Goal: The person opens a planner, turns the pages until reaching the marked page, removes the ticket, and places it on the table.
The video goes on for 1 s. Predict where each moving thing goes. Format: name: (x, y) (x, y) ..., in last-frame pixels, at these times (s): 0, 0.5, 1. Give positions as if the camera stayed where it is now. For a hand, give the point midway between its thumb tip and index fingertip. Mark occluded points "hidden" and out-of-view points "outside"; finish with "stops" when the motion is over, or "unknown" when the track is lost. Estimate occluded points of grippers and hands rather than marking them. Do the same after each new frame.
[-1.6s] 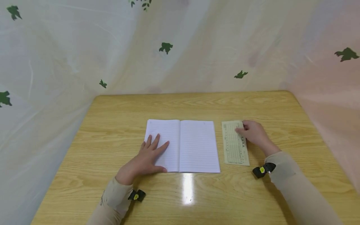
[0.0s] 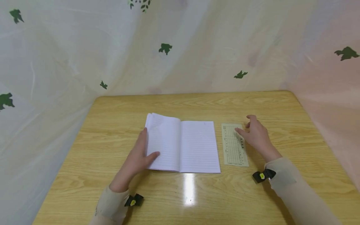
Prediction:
lined planner notebook: (182, 145) (188, 144) (198, 143)
left hand: (152, 140) (162, 131) (198, 160)

